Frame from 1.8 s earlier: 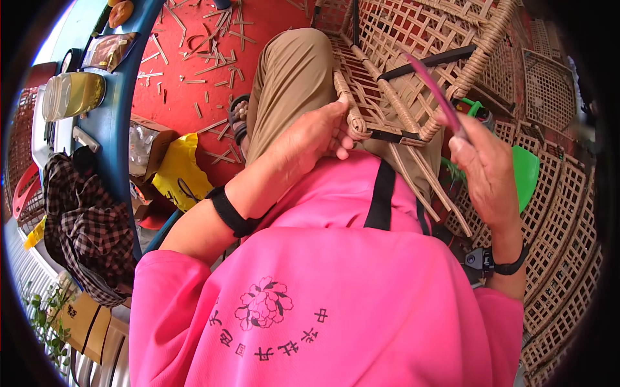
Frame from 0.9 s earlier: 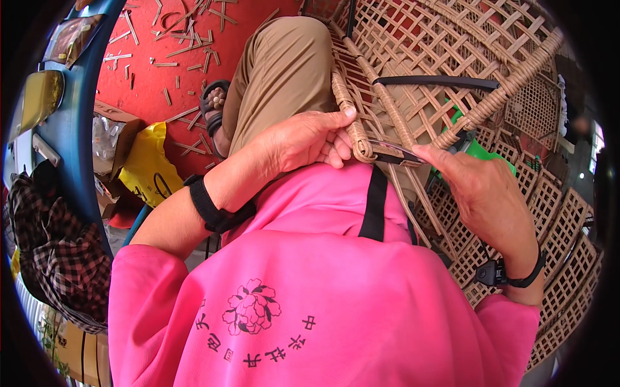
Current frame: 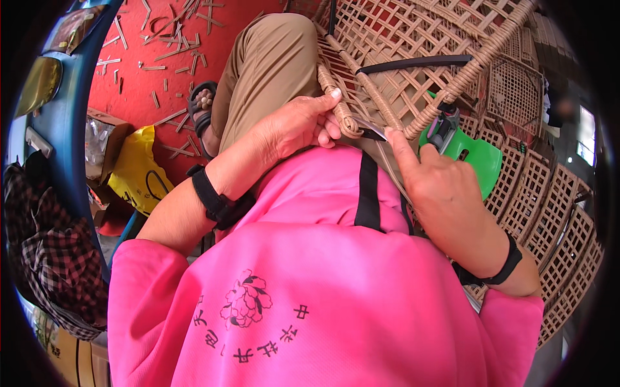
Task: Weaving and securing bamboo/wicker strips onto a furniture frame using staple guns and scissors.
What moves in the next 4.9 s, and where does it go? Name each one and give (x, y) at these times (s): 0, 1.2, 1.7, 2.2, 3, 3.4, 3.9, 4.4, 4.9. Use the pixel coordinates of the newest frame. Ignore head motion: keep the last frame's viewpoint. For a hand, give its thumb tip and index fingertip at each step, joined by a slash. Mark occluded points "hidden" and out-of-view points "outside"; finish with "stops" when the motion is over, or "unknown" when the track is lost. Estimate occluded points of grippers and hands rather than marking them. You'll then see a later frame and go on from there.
woven wicker furniture frame: (412, 56) (386, 32) (363, 65) (390, 73) (411, 49) (401, 45) stops
slim metal blade tool: (378, 131) (442, 157) hidden hidden hidden hidden hidden hidden hidden
grey pneumatic staple gun: (442, 131) (442, 131) (450, 124) (512, 142) (460, 96) (437, 79) (422, 79) (429, 97) (421, 93)
left hand: (335, 91)/(341, 122) (342, 116)/(314, 87) (323, 102)/(311, 98) (343, 73)/(345, 90) (348, 74)/(356, 96) (348, 77)/(354, 101) (352, 79)/(357, 101) stops
right hand: (419, 173)/(401, 134) (438, 164)/(442, 163) (429, 117)/(439, 127) (498, 147)/(495, 148) (472, 142)/(456, 139) (462, 101)/(452, 123) (454, 93)/(454, 119) (450, 109)/(458, 120) (441, 109)/(444, 125)

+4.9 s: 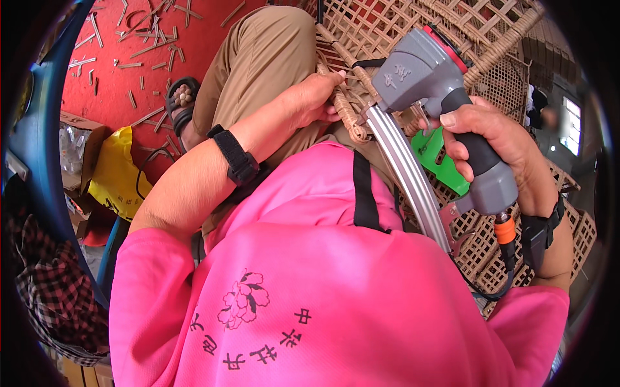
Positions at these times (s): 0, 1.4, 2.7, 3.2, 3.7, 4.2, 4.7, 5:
woven wicker furniture frame: (392, 37) (395, 67) (391, 10) (375, 15) (382, 72) (395, 61) (417, 78) (410, 77)
grey pneumatic staple gun: (441, 111) (426, 168) (428, 132) (427, 125) (433, 139) stops
tan wicker strip: (387, 178) (387, 178) (387, 178) (387, 178) (387, 178) (385, 181) (394, 209) (407, 178)
left hand: (341, 75)/(349, 92) (342, 145)/(335, 117) (316, 137)/(324, 115) (319, 141)/(325, 120) (327, 148)/(331, 114) (338, 137)/(349, 113) (348, 168)/(361, 146) (346, 178)/(353, 163)
right hand: (444, 116)/(445, 131) (429, 171)/(424, 172) (416, 147)/(432, 140) (416, 130)/(430, 131) (452, 125)/(452, 117) (378, 165)/(380, 154) (388, 211)/(393, 203) (402, 210)/(391, 203)

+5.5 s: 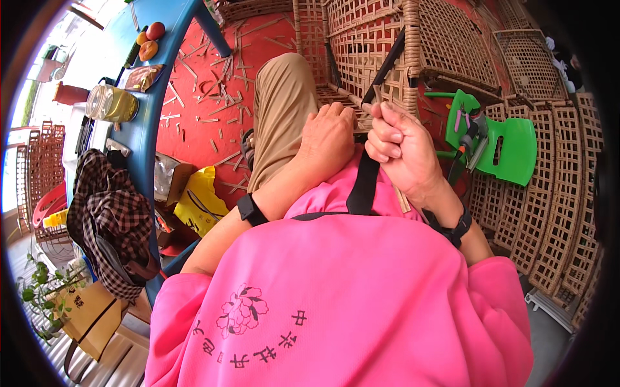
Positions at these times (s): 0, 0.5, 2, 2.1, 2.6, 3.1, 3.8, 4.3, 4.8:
woven wicker furniture frame: (363, 63) (365, 66) (375, 57) (373, 55) (369, 79) (374, 73) (388, 40) (398, 37) (399, 34)
tan wicker strip: (379, 102) (394, 138) (351, 97) (347, 96) (385, 157) hidden hidden hidden hidden
left hand: (352, 137)/(350, 121) (355, 142)/(350, 131) (357, 149)/(367, 130) (357, 150)/(367, 132) (360, 150)/(365, 130) (362, 152)/(365, 124) (380, 98)/(384, 77) (389, 90)/(389, 70) (386, 89)/(386, 71)
right hand: (388, 104)/(374, 112) (404, 138)/(388, 155) (338, 75)/(331, 81) (338, 73)/(332, 76) (392, 183)/(386, 183) (384, 172)/(383, 154) (399, 129)/(386, 97) (408, 109)/(396, 96) (396, 97)/(391, 92)

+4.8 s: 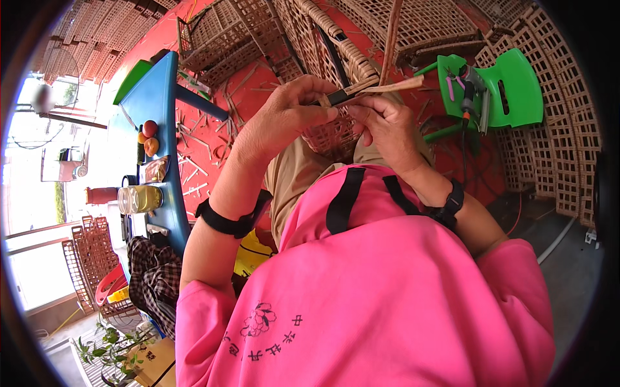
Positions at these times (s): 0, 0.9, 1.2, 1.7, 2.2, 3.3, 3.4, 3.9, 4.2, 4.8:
woven wicker furniture frame: (320, 53) (317, 58) (318, 61) (317, 61) (315, 59) (316, 57) (314, 56) (313, 57) (311, 58) (296, 60)
tan wicker strip: hidden (344, 125) (358, 139) (344, 126) (357, 111) (350, 115) (349, 114) (359, 108) (343, 104) (345, 91)
left hand: (332, 112)/(331, 92) (328, 101)/(335, 94) (326, 98)/(335, 94) (326, 99)/(334, 94) (327, 98)/(333, 93) (324, 97)/(331, 88) (325, 96)/(332, 87) (325, 97)/(332, 87) (323, 99)/(331, 90) (331, 96)/(338, 95)
right hand: (353, 110)/(349, 107) (347, 136)/(355, 131) (359, 151)/(353, 143) (354, 133)/(345, 124) (363, 118)/(358, 117) (350, 123)/(346, 117) (349, 122)/(345, 116) (353, 116)/(364, 109) (347, 110)/(353, 98) (348, 96)/(352, 90)

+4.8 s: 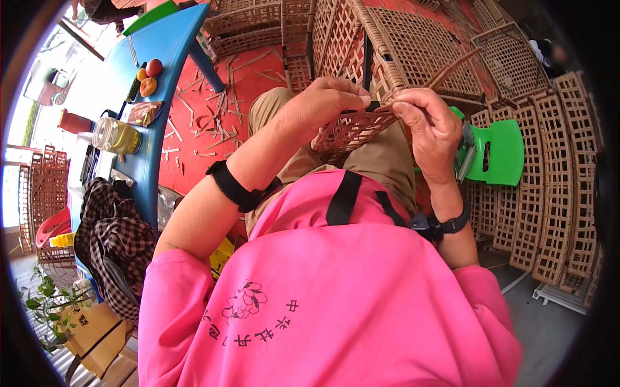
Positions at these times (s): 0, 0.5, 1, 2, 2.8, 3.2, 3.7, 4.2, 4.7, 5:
woven wicker furniture frame: (349, 58) (345, 58) (340, 44) (358, 58) (357, 57) (357, 60) (357, 59) (356, 60) (354, 57) (353, 54)
tan wicker strip: (389, 102) (387, 100) (348, 64) (362, 124) (367, 130) (377, 127) (369, 124) (362, 122) stops
left hand: (368, 101)/(369, 103) (366, 98)/(367, 109) (365, 122)/(361, 89) (369, 104)/(368, 103) (368, 100)/(368, 103) stops
right hand: (391, 106)/(395, 103) (396, 93)/(399, 94) (347, 50)/(350, 51) (360, 132)/(361, 124) (368, 135)/(370, 148) (378, 134)/(375, 141) (381, 127)/(374, 122) (369, 124)/(366, 123) (374, 122)/(370, 119) (370, 120)/(367, 117)

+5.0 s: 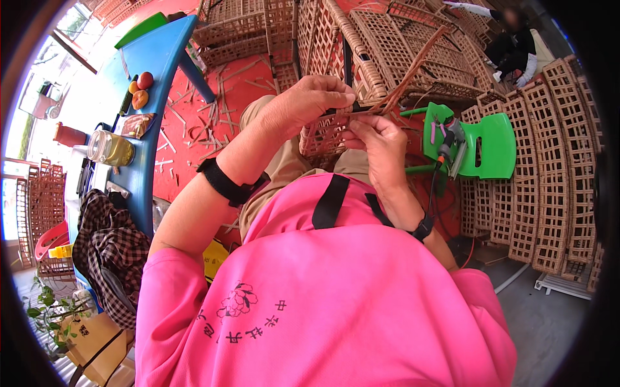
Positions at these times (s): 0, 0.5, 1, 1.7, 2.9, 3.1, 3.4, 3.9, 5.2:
tan wicker strip: (347, 120) (351, 119) (352, 119) (359, 104) (356, 98) (353, 97) (354, 88) (391, 76) (372, 134)
left hand: (353, 98)/(354, 102) (351, 98)/(353, 101) (352, 98)/(354, 102) (350, 98)/(354, 100) (351, 98)/(353, 104) (360, 115)/(355, 104) (357, 108)/(350, 105) (353, 94)/(350, 99) (354, 98)/(355, 104)
right hand: (355, 121)/(352, 119) (357, 123)/(355, 118) (362, 121)/(366, 117) (361, 116)/(367, 105) (362, 95)/(365, 93) (357, 93)/(358, 92) (354, 92)/(353, 91) (393, 84)/(387, 78) (379, 139)/(377, 137)

